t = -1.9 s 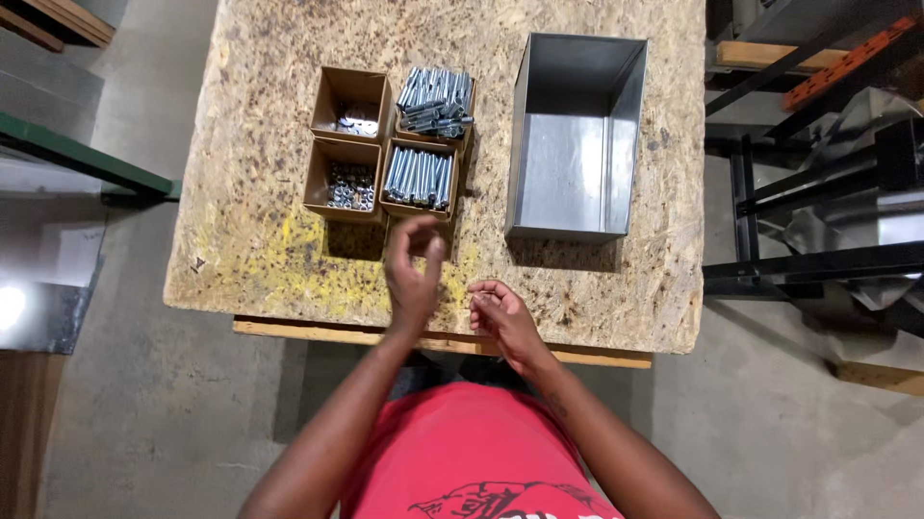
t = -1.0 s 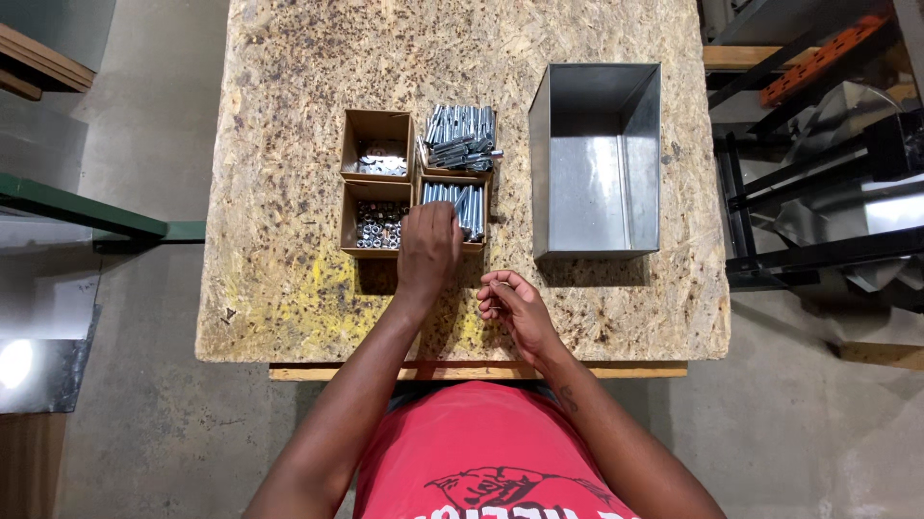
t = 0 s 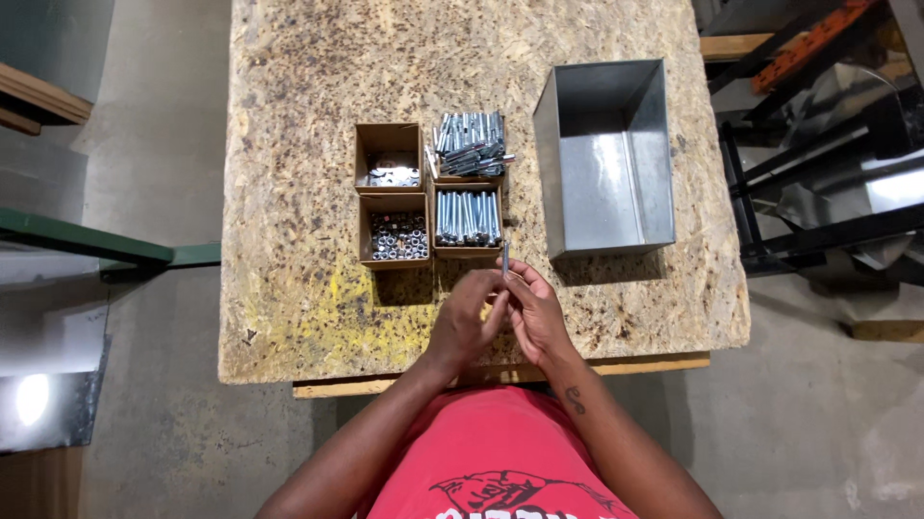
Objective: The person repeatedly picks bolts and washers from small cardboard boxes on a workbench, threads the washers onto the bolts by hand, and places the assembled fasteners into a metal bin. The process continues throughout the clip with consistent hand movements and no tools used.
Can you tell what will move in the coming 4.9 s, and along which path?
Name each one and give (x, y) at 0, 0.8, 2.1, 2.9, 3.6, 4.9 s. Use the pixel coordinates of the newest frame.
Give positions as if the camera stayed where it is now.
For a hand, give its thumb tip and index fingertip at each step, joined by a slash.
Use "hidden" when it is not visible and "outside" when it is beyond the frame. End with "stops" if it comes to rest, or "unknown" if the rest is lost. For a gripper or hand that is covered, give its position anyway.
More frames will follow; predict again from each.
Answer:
long steel bolt: (505, 262) (520, 311) (490, 269) (502, 300) (512, 313) (480, 289)
metal anchor sleeve: hidden (464, 153) (477, 261) (503, 303) (513, 315) (480, 291)
left hand: (508, 295)/(507, 290) (457, 168)/(456, 151) (456, 254)/(461, 244) (412, 166)/(406, 150) (398, 163)/(400, 166) (460, 280)/(466, 262)
right hand: (508, 276)/(503, 262) (522, 316)/(516, 301) (504, 285)/(500, 271) (509, 301)/(501, 291) (526, 313)/(512, 305) (485, 284)/(476, 275)

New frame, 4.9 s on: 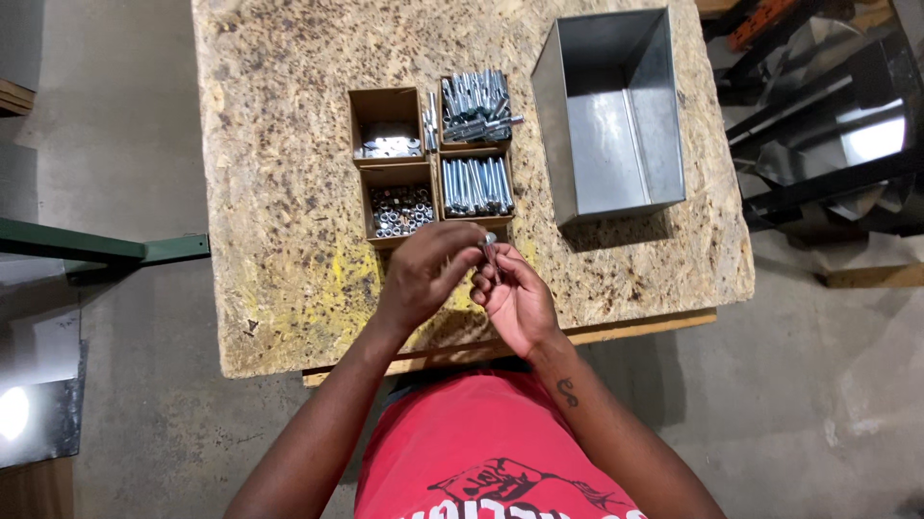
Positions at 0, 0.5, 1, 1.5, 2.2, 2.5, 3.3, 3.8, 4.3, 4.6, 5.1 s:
long steel bolt: (494, 262) (489, 270) (488, 282) (491, 282) (537, 267) (582, 247) (621, 232) (622, 236) (629, 236) (618, 234) (608, 232)
metal anchor sleeve: (494, 264) (491, 273) (490, 285) (493, 285) (539, 270) hidden hidden hidden hidden hidden hidden
flat steel washer: (489, 239) (484, 250) (483, 264) (486, 263) (528, 251) (576, 238) hidden hidden (625, 227) (611, 228) (598, 227)
small hex nut: hidden hidden hidden hidden (506, 218) (585, 232) (652, 216) (660, 221) (670, 219) (664, 218) (641, 219)
left hand: (480, 253)/(484, 234) (413, 215)/(415, 213) (417, 208)/(421, 209) (416, 207)/(419, 208) (502, 217)/(499, 204) (588, 228)/(577, 220) (650, 220)/(652, 204) (655, 227)/(660, 217) (662, 226)/(670, 211) (675, 227)/(682, 203) (661, 221)/(650, 207)
right hand: (499, 257)/(488, 248) (495, 267)/(490, 262) (494, 280)/(488, 275) (498, 280)/(492, 275) (544, 264)/(535, 257) (593, 251)/(583, 243) (633, 233)/(621, 225) (630, 241)/(620, 235) (638, 235)/(626, 232) (629, 232)/(621, 231) (620, 238)/(610, 237)

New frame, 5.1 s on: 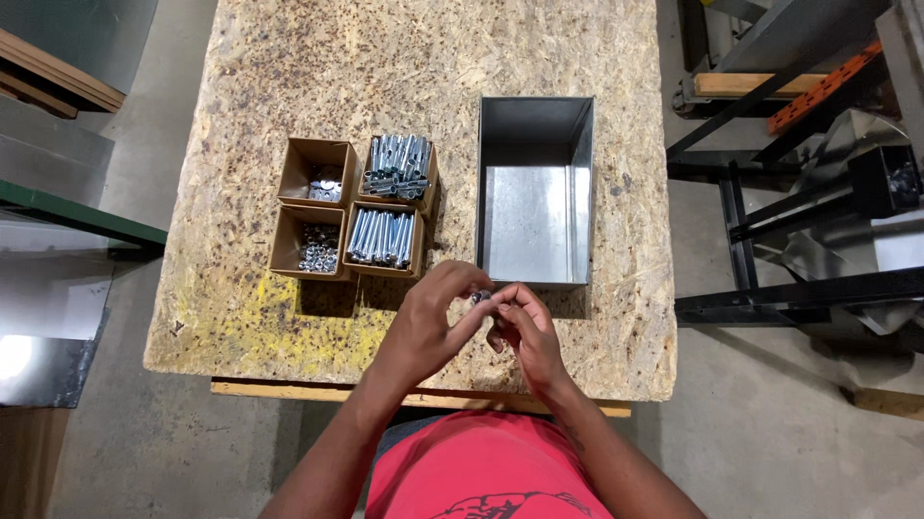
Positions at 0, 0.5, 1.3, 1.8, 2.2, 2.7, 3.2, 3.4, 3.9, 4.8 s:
long steel bolt: (492, 301) (494, 301) (495, 302) (506, 301) (499, 304) (485, 304) (521, 192) (518, 175) (509, 153) (502, 149)
metal anchor sleeve: hidden hidden (491, 303) (503, 304) (497, 309) (486, 309) (523, 195) (519, 175) hidden hidden
flat steel washer: (484, 296) hidden hidden (484, 297) (494, 262) (506, 222) (517, 184) (510, 169) hidden hidden
small hex nut: (478, 297) (481, 296) (482, 295) (482, 292) (493, 254) (505, 215) (515, 181) (508, 166) hidden hidden
left hand: (494, 302)/(492, 287) (482, 299)/(491, 290) (481, 293)/(479, 294) (477, 297)/(480, 292) (479, 310)/(484, 304) (472, 304)/(478, 296) (454, 313)/(452, 272) (455, 331)/(457, 295) (451, 352)/(456, 325) (429, 333)/(436, 315)
right hand: (502, 310)/(495, 307) (501, 304)/(493, 302) (495, 305)/(492, 303) (496, 306)/(494, 302) (504, 299)/(497, 313) (492, 310)/(482, 309) (526, 206)/(526, 197) (519, 186)/(518, 179) (506, 159)/(524, 152) (500, 156)/(499, 146)

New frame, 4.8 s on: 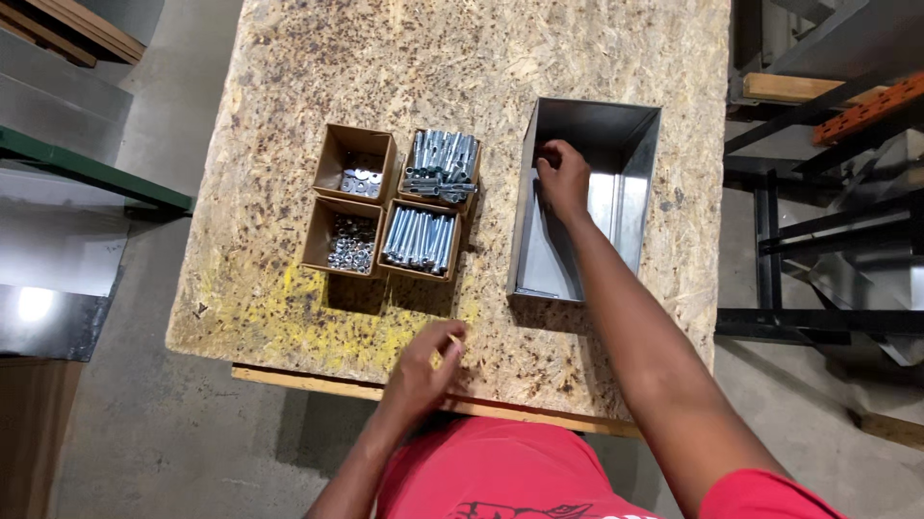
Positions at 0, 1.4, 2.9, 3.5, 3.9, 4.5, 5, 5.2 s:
metal anchor sleeve: hidden hidden hidden hidden (439, 178) (387, 199) (421, 275) (430, 288)
left hand: (458, 346)/(466, 327) (332, 216)/(339, 209) (381, 162)/(381, 166) (436, 197)/(439, 175) (439, 182)/(441, 168) (370, 190)/(393, 176) (407, 271)/(418, 253) (406, 272)/(412, 256)
right hand: (541, 159)/(542, 147) (421, 268)/(422, 258) (427, 297)/(430, 279) (429, 302)/(433, 277) (426, 301)/(430, 278) (418, 296)/(421, 274) (441, 283)/(429, 264) (437, 281)/(423, 268)

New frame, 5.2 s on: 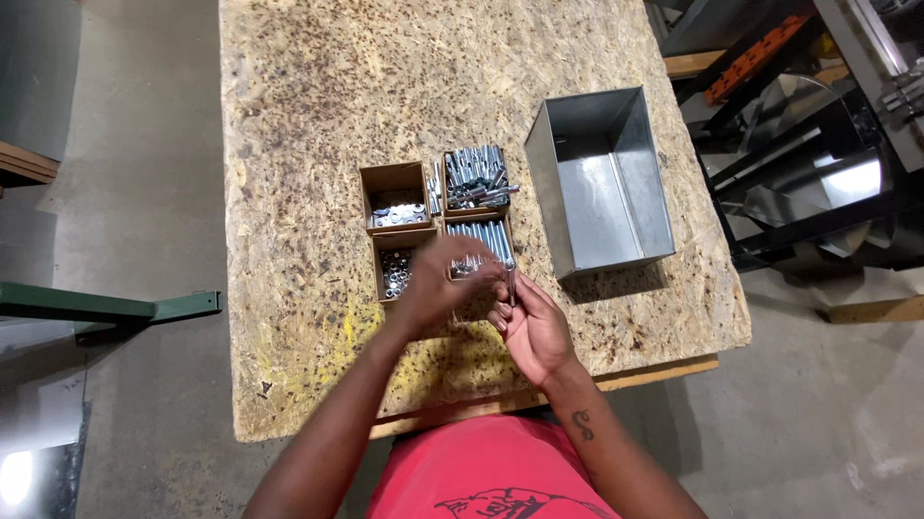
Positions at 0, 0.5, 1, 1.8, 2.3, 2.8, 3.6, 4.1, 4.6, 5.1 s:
long steel bolt: (511, 287) (514, 300) (508, 300) (490, 310) (490, 318) (500, 330) (514, 329) (524, 334) (527, 333) (552, 324)
metal anchor sleeve: (511, 287) (514, 301) (508, 302) (490, 311) (490, 319) (501, 331) (515, 331) (526, 336) (529, 333) hidden
flat steel washer: hidden hidden hidden (483, 292) (486, 302) (494, 315) (508, 314) (517, 325) (519, 325) hidden
left hand: (499, 273)/(495, 260) (392, 201)/(394, 206) (396, 204)/(397, 209) (481, 286)/(479, 279) (462, 275)/(461, 268) (425, 259)/(427, 271) (457, 267)/(456, 262) (515, 327)/(521, 322) (521, 326)/(530, 321) (556, 320)/(574, 312)
right hand: (517, 278)/(498, 272) (520, 299)/(502, 296) (513, 301)/(496, 296) (495, 300)/(483, 296) (496, 309)/(486, 305) (504, 324)/(495, 320) (516, 323)/(506, 319) (529, 330)/(520, 330) (537, 330)/(527, 332) (555, 318)/(548, 318)

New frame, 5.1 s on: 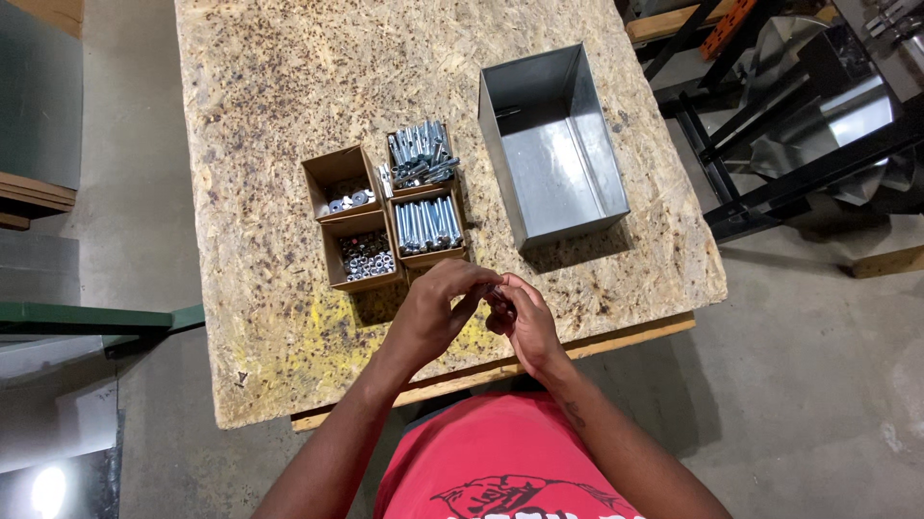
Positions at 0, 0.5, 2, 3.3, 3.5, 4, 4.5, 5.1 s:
long steel bolt: (497, 294) (517, 276) (535, 258) (541, 256) (536, 228) (523, 142) (505, 143) (507, 138)
metal anchor sleeve: hidden hidden (536, 257) (542, 255) (537, 227) (523, 142) hidden hidden
flat steel washer: hidden hidden (526, 253) (527, 256) (526, 226) (510, 141) hidden hidden
small hex nut: hidden hidden (531, 237) (523, 255) (522, 226) (506, 140) hidden hidden
left hand: (483, 288)/(499, 278) (512, 269)/(525, 254) (526, 244)/(539, 222) (519, 262)/(526, 250) (511, 241)/(520, 222) (527, 303)/(536, 287) (521, 311)/(531, 303) (459, 262)/(463, 253)
right hand: (499, 288)/(492, 289) (519, 271)/(509, 269) (541, 250)/(532, 252) (549, 248)/(552, 267) (547, 216)/(540, 247) (528, 145)/(525, 142) (509, 138)/(514, 130) (508, 135)/(516, 119)

